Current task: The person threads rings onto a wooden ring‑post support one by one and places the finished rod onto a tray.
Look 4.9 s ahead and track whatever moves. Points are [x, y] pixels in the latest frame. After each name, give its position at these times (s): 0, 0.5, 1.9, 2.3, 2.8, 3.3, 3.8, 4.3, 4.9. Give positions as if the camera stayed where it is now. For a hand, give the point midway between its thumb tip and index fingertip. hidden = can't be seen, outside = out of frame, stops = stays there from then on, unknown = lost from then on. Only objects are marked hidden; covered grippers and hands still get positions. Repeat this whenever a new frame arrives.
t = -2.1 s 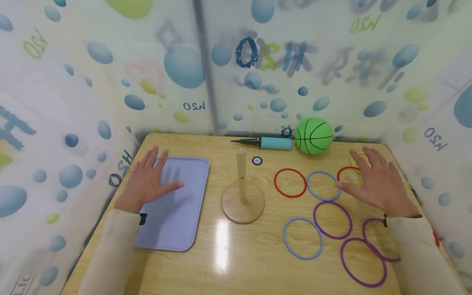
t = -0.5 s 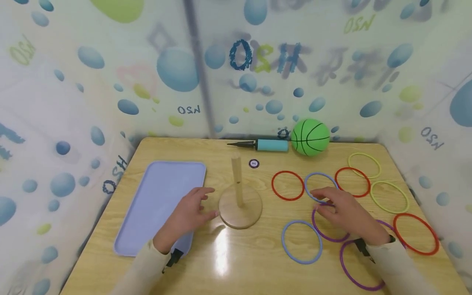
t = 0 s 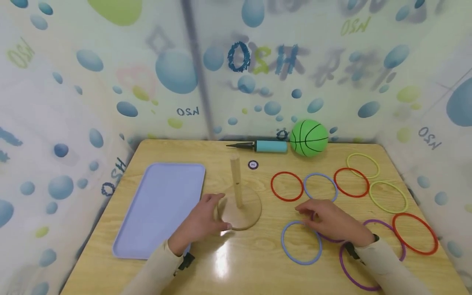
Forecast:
blue plastic ring: [302, 243] [302, 243] [295, 241] [296, 238] [294, 228] [288, 209] [269, 178] [245, 161] [244, 175]
right hand: [296, 216] [292, 222] [297, 223] [300, 220] [301, 211] [300, 193] [283, 167] [261, 152] [256, 167]

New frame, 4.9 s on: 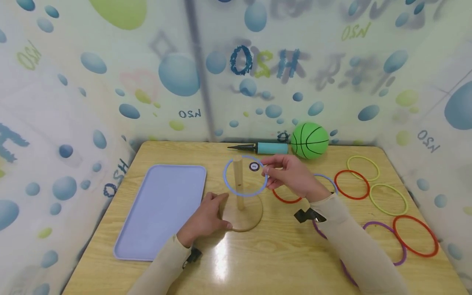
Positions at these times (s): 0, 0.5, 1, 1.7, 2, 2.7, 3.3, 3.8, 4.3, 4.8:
blue plastic ring: [246, 176] [247, 197] [252, 203] [253, 211] stops
right hand: [258, 168] [258, 188] [261, 196] [264, 208] [266, 207] [297, 177] [314, 167] [316, 172] [317, 175] [320, 175]

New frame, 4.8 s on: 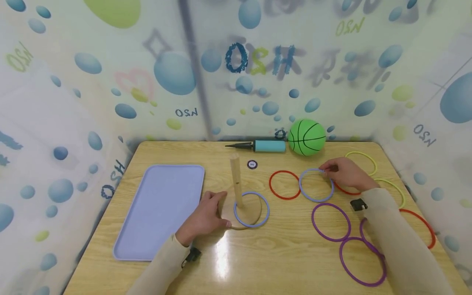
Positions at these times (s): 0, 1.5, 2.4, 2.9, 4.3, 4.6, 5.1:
blue plastic ring: [316, 185] [285, 156] [236, 170] [245, 185] [251, 209] stops
right hand: [318, 171] [299, 146] [249, 159] [256, 175] [261, 202] [262, 201] [266, 198]

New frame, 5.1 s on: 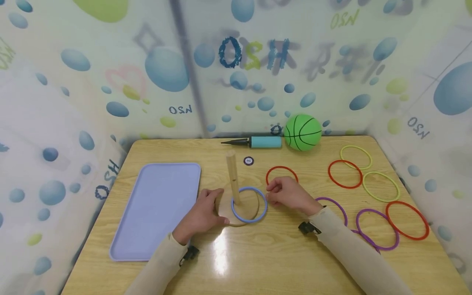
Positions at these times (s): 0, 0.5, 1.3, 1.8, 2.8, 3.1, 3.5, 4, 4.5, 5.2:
red plastic ring: [282, 180] [282, 180] [282, 180] [282, 181] [282, 180] [283, 175] [281, 170] [276, 158] [251, 159] [242, 179]
right hand: [263, 195] [273, 186] [288, 165] [288, 167] [288, 170] [290, 167] [288, 161] [285, 148] [265, 146] [252, 165]

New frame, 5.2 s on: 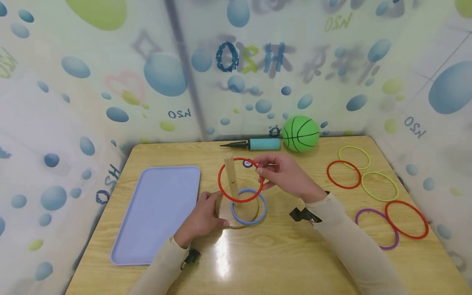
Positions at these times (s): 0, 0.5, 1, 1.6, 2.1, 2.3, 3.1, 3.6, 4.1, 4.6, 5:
red plastic ring: [240, 180] [248, 194] [249, 201] [249, 205] stops
right hand: [250, 167] [256, 183] [256, 190] [257, 195] [258, 197] [261, 196] [280, 183] [306, 174] [331, 165] [344, 160] [351, 161]

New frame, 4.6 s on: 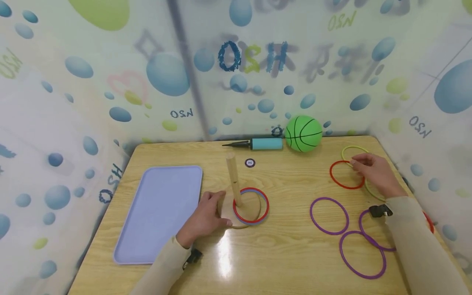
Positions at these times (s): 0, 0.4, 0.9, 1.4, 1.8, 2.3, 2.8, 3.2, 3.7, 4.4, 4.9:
red plastic ring: [347, 175] [347, 175] [347, 175] [344, 174] [341, 172] [330, 170] [315, 175] [297, 182] [267, 179] [236, 169] [247, 185]
right hand: [348, 160] [354, 161] [351, 166] [350, 164] [348, 163] [339, 161] [325, 166] [308, 167] [280, 162] [250, 158] [258, 177]

